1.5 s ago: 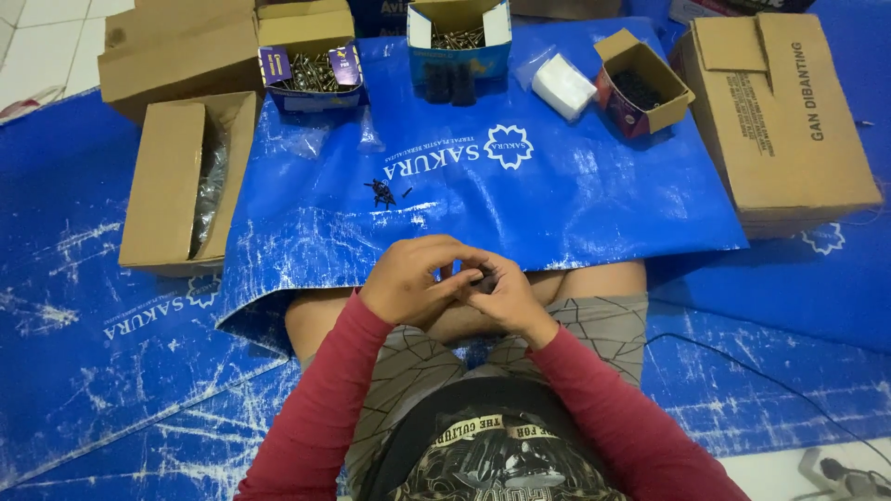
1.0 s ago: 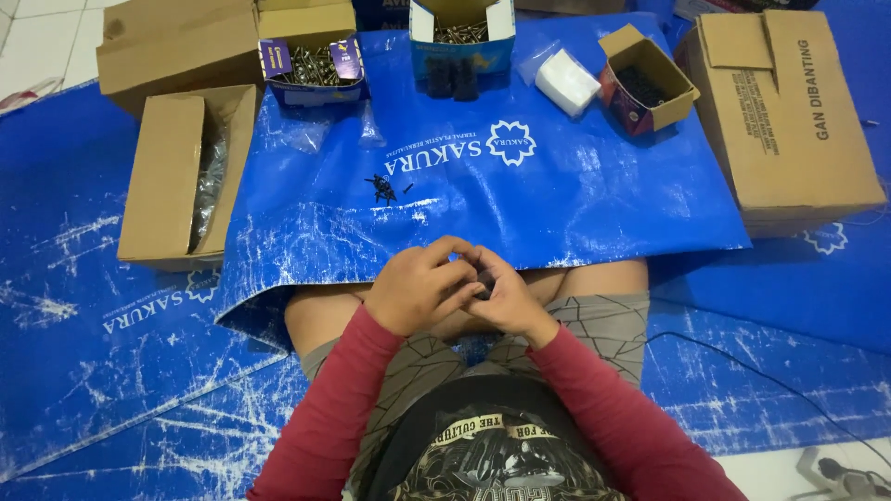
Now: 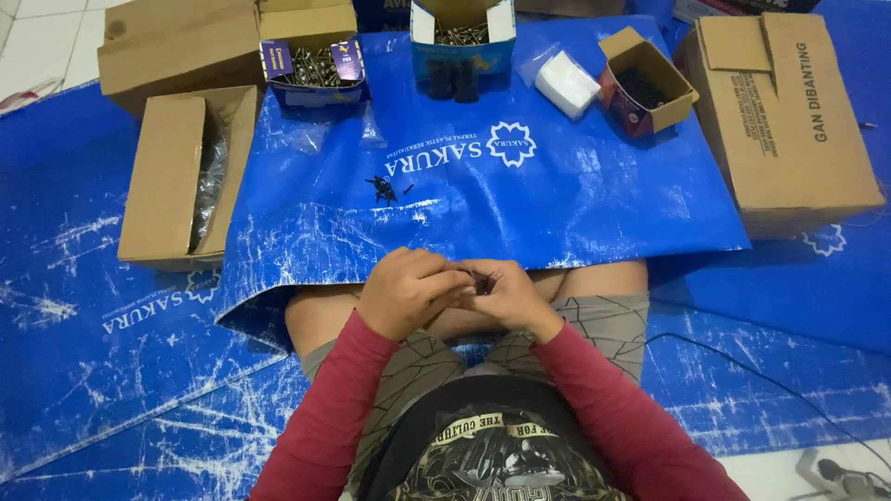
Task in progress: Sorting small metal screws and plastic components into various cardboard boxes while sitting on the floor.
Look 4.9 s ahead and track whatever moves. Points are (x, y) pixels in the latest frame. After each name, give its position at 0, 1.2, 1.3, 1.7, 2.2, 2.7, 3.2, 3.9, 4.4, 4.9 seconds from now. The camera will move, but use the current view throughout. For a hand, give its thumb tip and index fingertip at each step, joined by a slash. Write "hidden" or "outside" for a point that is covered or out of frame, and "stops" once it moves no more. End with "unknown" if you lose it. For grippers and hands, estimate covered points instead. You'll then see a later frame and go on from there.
left hand: (469, 282)/(464, 279) (477, 288)/(475, 284) (473, 282)/(472, 281) (476, 286)/(474, 282) (413, 220)/(410, 207) (388, 195)/(383, 191) (393, 191)/(389, 188) (474, 277)/(479, 266) (469, 275)/(474, 266) (470, 271)/(469, 273)
right hand: (455, 302)/(452, 268) (451, 319)/(453, 285) (457, 305)/(454, 267) (459, 299)/(455, 282) (453, 289)/(464, 274) (456, 286)/(473, 259) (456, 286)/(472, 263) (464, 285)/(465, 270) (458, 293)/(465, 276) (461, 296)/(464, 277)

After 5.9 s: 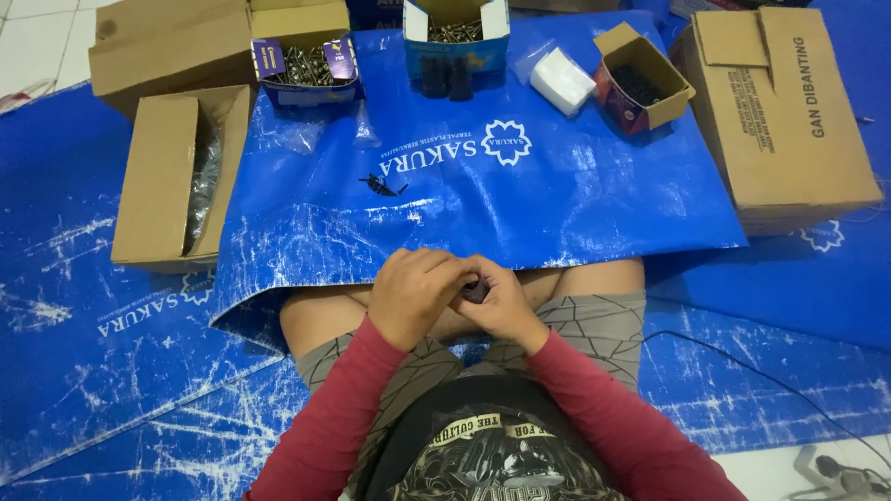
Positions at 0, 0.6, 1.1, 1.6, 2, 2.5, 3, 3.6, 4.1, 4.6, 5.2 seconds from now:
small clear plastic bag of black screws: (473, 291) (478, 282) (474, 288) (467, 300) (476, 301) (475, 301) (475, 292) (480, 280) stops
left hand: (469, 271)/(470, 269) (473, 285)/(466, 282) (467, 284)/(463, 283) (465, 295)/(457, 285) (474, 305)/(473, 297) (480, 310)/(474, 303) (398, 209)/(396, 192) (387, 194)/(386, 190) (375, 172)/(369, 160) (481, 262)/(488, 249) (483, 263)/(490, 254)
right hand: (454, 300)/(453, 282) (459, 286)/(457, 270) (454, 298)/(449, 262) (459, 316)/(444, 300) (456, 315)/(453, 305) (446, 328)/(452, 310) (451, 305)/(454, 292) (453, 289)/(463, 266) (455, 284)/(467, 265) (456, 282)/(461, 263) (463, 287)/(467, 271)

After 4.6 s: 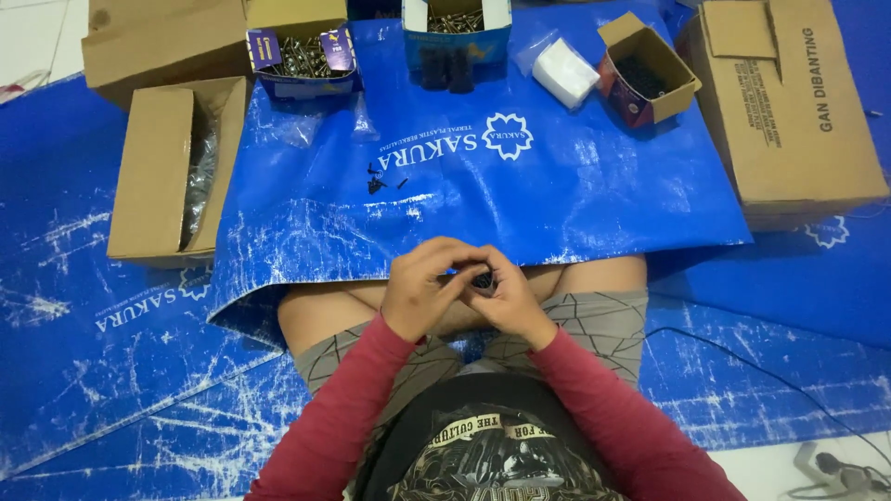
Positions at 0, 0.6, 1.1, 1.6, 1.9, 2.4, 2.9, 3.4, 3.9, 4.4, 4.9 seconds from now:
small clear plastic bag of black screws: (482, 278) (485, 282) (485, 281) (485, 280) (483, 280) (476, 283) (449, 284) (427, 289) (423, 290) (420, 290) (399, 301)
left hand: (480, 266)/(488, 253) (483, 266)/(489, 258) (483, 268)/(486, 260) (481, 264)/(487, 259) (487, 277)/(490, 259) (464, 278)/(462, 279) (477, 306)/(457, 258) (464, 300)/(456, 275) (456, 301)/(447, 278) (447, 293)/(439, 283) (425, 292)/(415, 272)
right hand: (455, 284)/(460, 265) (462, 289)/(466, 273) (463, 284)/(466, 276) (461, 285)/(468, 270) (458, 289)/(467, 272) (452, 303)/(472, 242) (461, 295)/(466, 228) (452, 297)/(451, 241) (442, 295)/(442, 236) (450, 289)/(448, 267) (384, 290)/(390, 285)

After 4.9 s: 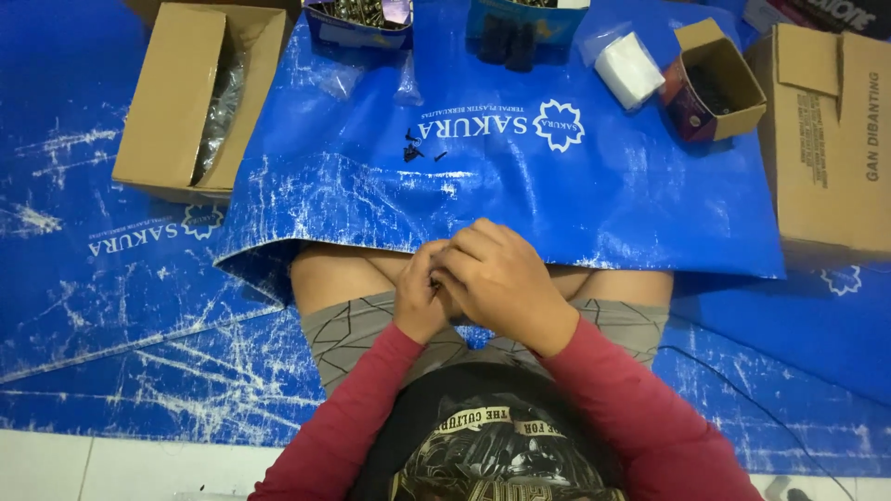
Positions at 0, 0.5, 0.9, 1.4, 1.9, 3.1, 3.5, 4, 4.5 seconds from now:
small clear plastic bag of black screws: (439, 277) (408, 260) (397, 262) (391, 259) (393, 259) (420, 238) (413, 237) (408, 249) (402, 247)
left hand: (458, 271)/(452, 249) (439, 252)/(432, 240) (424, 255)/(409, 232) (425, 254)/(410, 234) (427, 252)/(409, 236) (451, 235)/(438, 223) (441, 227)/(429, 220) (441, 238)/(429, 237) (431, 240)/(417, 230)
right hand: (434, 265)/(442, 261) (413, 187)/(416, 174) (379, 177)/(401, 133) (411, 160)/(396, 147) (431, 152)/(422, 152) (414, 216)/(416, 202) (424, 188)/(419, 184) (425, 170)/(418, 169) (422, 157)/(399, 151)

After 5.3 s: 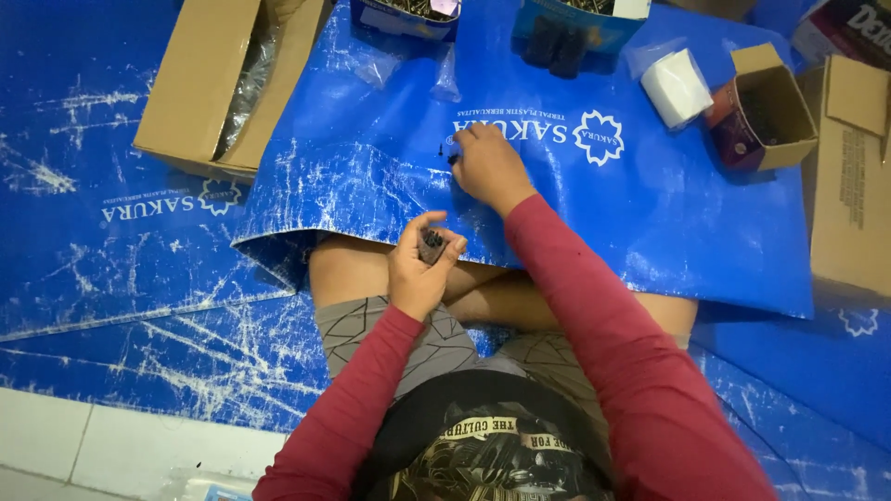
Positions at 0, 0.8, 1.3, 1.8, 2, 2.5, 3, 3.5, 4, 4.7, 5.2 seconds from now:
small clear plastic bag of black screws: (430, 245) (432, 251) (440, 247) (446, 243) (448, 243) (443, 244) (426, 246) (422, 247) (419, 248) (434, 252) (473, 250)
bunch of loose black screws: (452, 157) (463, 161) (481, 220) (514, 255) hidden hidden hidden hidden hidden hidden hidden
left hand: (462, 241)/(442, 217) (471, 246)/(456, 240) (477, 245)/(453, 222) (478, 242)/(454, 221) (479, 245)/(457, 224) (472, 242)/(458, 227) (454, 231)/(449, 227) (451, 237)/(440, 235) (448, 243)/(440, 234) (471, 251)/(454, 237) (513, 256)/(499, 233)
right hand: (463, 160)/(458, 140) (468, 171)/(462, 160) (455, 216)/(456, 197) (464, 225)/(457, 214) (460, 225)/(452, 215) (456, 228)/(444, 228) (460, 185)/(457, 177) (436, 158)/(416, 125) (446, 156)/(436, 163) (467, 186)/(467, 171) (501, 233)/(506, 222)

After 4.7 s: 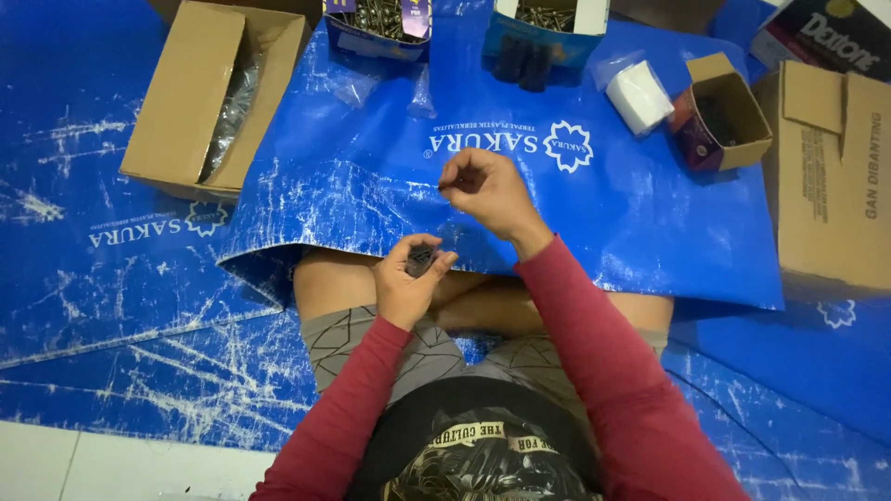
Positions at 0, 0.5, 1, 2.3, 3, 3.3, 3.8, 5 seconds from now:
small clear plastic bag of black screws: (419, 259) (456, 255) (537, 272) (659, 260) (649, 252) (651, 256) (658, 256) (658, 256)
left hand: (455, 257)/(438, 244) (494, 260)/(480, 238) (540, 290)/(519, 223) (678, 259)/(665, 256) (713, 130)/(731, 111) (697, 136)/(699, 105) (685, 142)/(688, 112) (689, 141)/(699, 128)
right hand: (448, 195)/(447, 181) (478, 235)/(481, 225) (538, 272)/(535, 254) (625, 252)/(638, 240) (629, 240)/(652, 234) (635, 242)/(656, 237) stops

